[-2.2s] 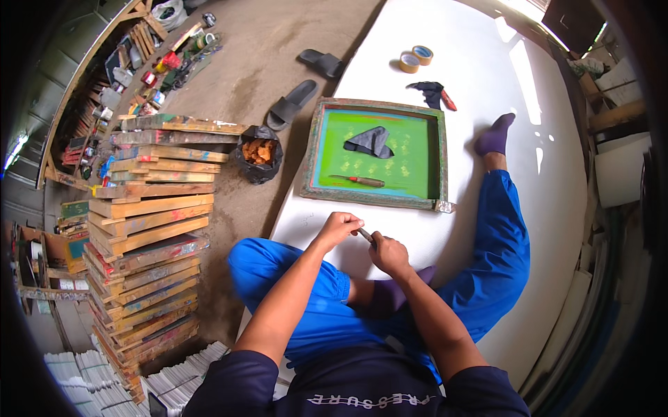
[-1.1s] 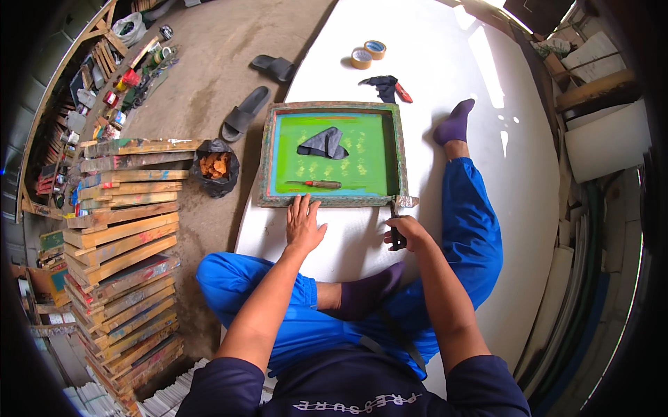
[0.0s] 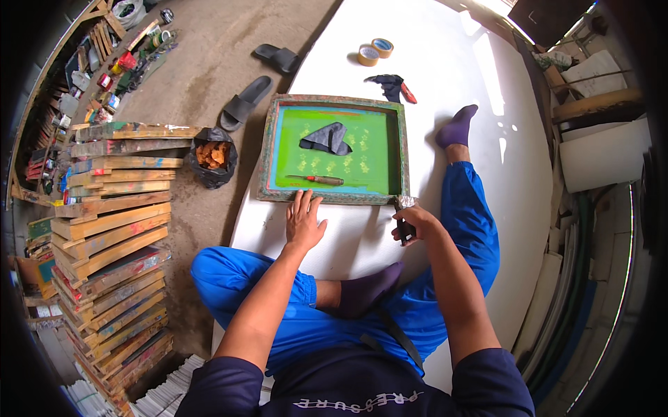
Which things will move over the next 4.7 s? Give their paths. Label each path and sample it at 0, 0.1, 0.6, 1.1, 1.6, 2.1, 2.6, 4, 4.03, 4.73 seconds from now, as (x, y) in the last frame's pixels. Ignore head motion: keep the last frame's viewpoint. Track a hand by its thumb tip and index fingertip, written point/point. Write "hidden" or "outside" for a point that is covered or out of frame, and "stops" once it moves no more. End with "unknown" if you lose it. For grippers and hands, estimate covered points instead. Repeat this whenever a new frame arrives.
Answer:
black pliers: (401, 222) (401, 221) (393, 220) (381, 227) (389, 223) (391, 223) (388, 219) (392, 218) (392, 218) (314, 242)
left hand: (325, 221)/(319, 198) (325, 221)/(319, 198) (324, 220)/(319, 197) (327, 218)/(319, 197) (326, 219)/(318, 197) (325, 220)/(318, 198) (326, 220)/(318, 199) (326, 222)/(319, 200) (327, 222)/(320, 200) (301, 223)/(305, 227)
right hand: (395, 216)/(396, 220) (395, 215)/(397, 220) (388, 221)/(390, 225) (376, 226)/(376, 227) (383, 218)/(381, 221) (385, 218)/(382, 222) (383, 218)/(381, 220) (388, 218)/(390, 223) (387, 219)/(390, 224) (310, 252)/(313, 247)

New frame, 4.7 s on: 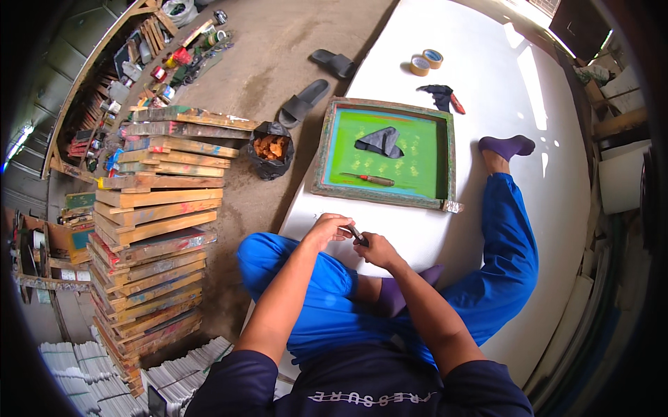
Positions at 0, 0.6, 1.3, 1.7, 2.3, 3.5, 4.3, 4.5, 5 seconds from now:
black pliers: (360, 239) (400, 237) (431, 228) (432, 225) (430, 230) (394, 235) (430, 227) stops
left hand: (351, 219)/(354, 223) (326, 217)/(314, 217) (371, 224)/(367, 215) (370, 223)/(366, 216) (371, 214)/(365, 211) (330, 212)/(322, 217) (365, 221)/(359, 206) stops
right hand: (355, 247)/(358, 244) (392, 237)/(394, 238) (424, 226)/(429, 232) (429, 228)/(429, 231) (426, 226)/(424, 227) (387, 237)/(387, 235) (424, 223)/(424, 229) (425, 223)/(424, 228) (430, 227)/(427, 229)

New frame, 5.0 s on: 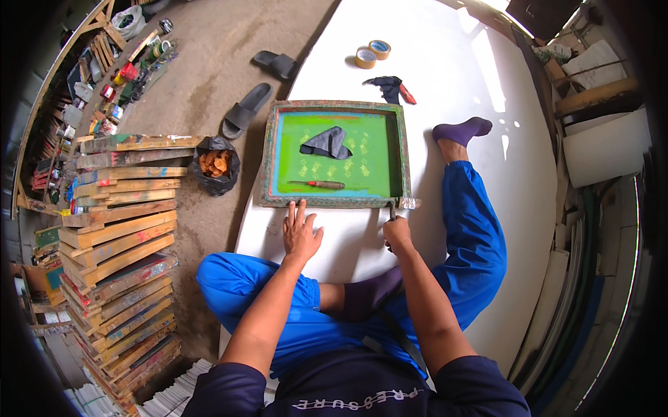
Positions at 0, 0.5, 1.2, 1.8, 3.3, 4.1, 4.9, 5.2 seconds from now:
black pliers: (392, 222) (391, 227) (326, 254) (364, 236) (393, 227) (321, 256) (385, 228) (386, 225)
left hand: (321, 229)/(314, 216) (320, 228)/(314, 217) (310, 229)/(307, 229) (297, 230)/(288, 223) (318, 232)/(313, 223) (290, 226)/(288, 228) (318, 232)/(313, 211) (320, 233)/(314, 213)
right hand: (388, 226)/(386, 228) (386, 229)/(384, 227) (321, 258)/(316, 254) (356, 234)/(356, 234) (385, 232)/(383, 226) (316, 264)/(311, 250) (378, 228)/(379, 230) (381, 227)/(380, 228)

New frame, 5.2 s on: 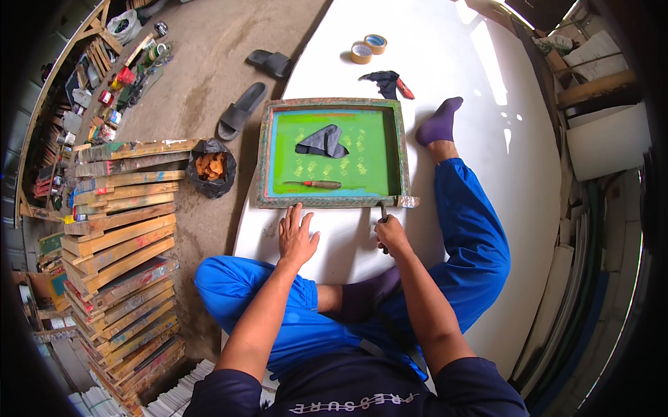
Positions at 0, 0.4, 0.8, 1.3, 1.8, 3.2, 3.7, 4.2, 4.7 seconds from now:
black pliers: (384, 224) (384, 224) (385, 222) (384, 224) (333, 250) (386, 226) stops
left hand: (317, 234)/(311, 214) (317, 234)/(311, 216) (317, 232)/(311, 218) (318, 231)/(311, 219) (318, 229)/(316, 227) (324, 230)/(317, 213) (326, 232)/(319, 216) stops
right hand: (380, 226)/(379, 227) (384, 226)/(380, 224) (384, 227)/(378, 221) (377, 231)/(377, 225) (330, 259)/(326, 253) (379, 224)/(378, 228) stops

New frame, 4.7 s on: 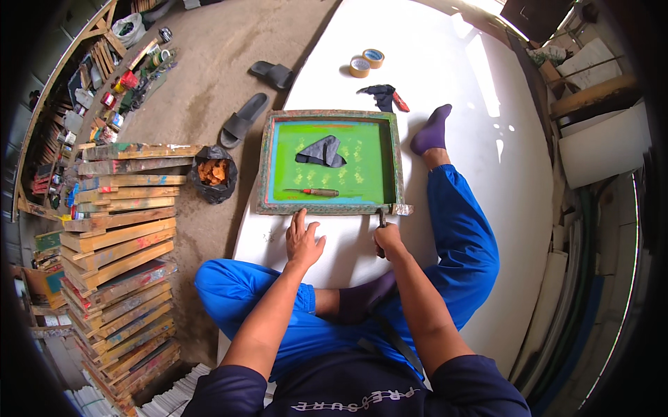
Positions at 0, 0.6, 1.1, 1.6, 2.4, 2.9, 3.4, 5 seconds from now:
black pliers: (382, 229) (339, 254) (317, 262) (318, 266) (327, 253) (345, 244) (372, 234) (375, 231)
left hand: (324, 238)/(318, 225) (324, 233)/(322, 229) (298, 236)/(296, 236) (281, 238)/(276, 241) (274, 238)/(269, 238) (300, 232)/(295, 228) (329, 239)/(327, 220) (333, 239)/(329, 225)
right hand: (378, 233)/(375, 235) (335, 261)/(333, 258) (311, 267)/(305, 258) (311, 272)/(306, 261) (319, 258)/(319, 257) (337, 248)/(337, 245) (366, 234)/(367, 240) (371, 235)/(367, 231)

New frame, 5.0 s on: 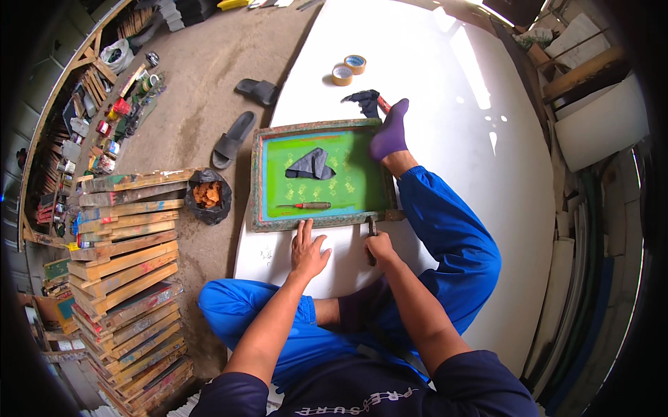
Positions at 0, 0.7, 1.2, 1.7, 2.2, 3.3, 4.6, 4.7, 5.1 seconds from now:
black pliers: (372, 239) (308, 273) (305, 274) (295, 267) (355, 242) (373, 243) stops
left hand: (329, 251)/(325, 237) (291, 250)/(288, 251) (284, 248)/(284, 255) (271, 244)/(272, 249) (268, 251)/(262, 253) (321, 242)/(315, 231) (321, 244)/(316, 237) stops
right hand: (367, 243)/(364, 239) (304, 281)/(299, 277) (298, 279)/(294, 277) (287, 274)/(289, 274) (346, 247)/(346, 245) (365, 244)/(366, 248) (366, 244)/(368, 251) (366, 244)/(368, 249) (370, 245)/(366, 244)

